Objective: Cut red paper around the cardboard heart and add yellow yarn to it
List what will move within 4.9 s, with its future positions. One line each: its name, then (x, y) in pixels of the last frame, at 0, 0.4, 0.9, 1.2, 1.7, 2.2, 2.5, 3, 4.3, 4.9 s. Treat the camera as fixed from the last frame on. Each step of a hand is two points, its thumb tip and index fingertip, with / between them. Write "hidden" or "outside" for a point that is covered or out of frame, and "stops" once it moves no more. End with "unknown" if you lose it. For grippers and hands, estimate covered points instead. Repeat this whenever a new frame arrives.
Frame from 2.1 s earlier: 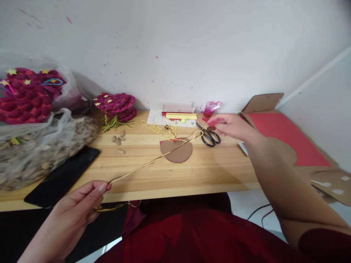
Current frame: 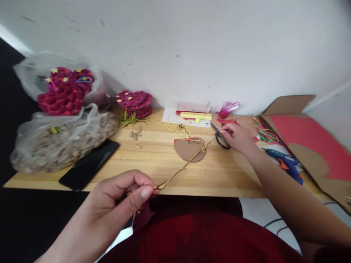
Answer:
yellow yarn strand: (184, 167) (191, 149) (189, 148) (190, 148) stops
left hand: (150, 190)/(148, 194) (198, 122)/(195, 114) (186, 107)/(189, 113) (194, 128)/(189, 119) (195, 127)/(191, 114) (199, 126)/(193, 117) (197, 128)/(194, 118) (197, 130)/(192, 117) (199, 128)/(191, 116) (196, 131)/(191, 116)
right hand: (222, 130)/(222, 132) (210, 123)/(210, 123) (197, 120)/(197, 121) (201, 120)/(201, 122) (195, 123)/(195, 124) (194, 123)/(194, 127) (195, 123)/(194, 130) (193, 126)/(192, 130) (194, 125)/(190, 128) (191, 128)/(189, 131)

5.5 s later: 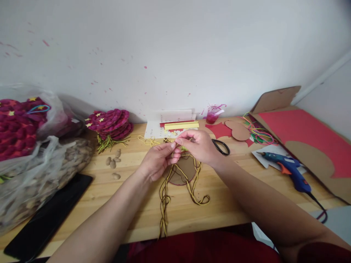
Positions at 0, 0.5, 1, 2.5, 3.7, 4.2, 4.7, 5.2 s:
left hand: (178, 144)/(179, 147) (177, 143)/(178, 145) (177, 143)/(177, 144) (167, 138)/(168, 139) (176, 142)/(175, 145) stops

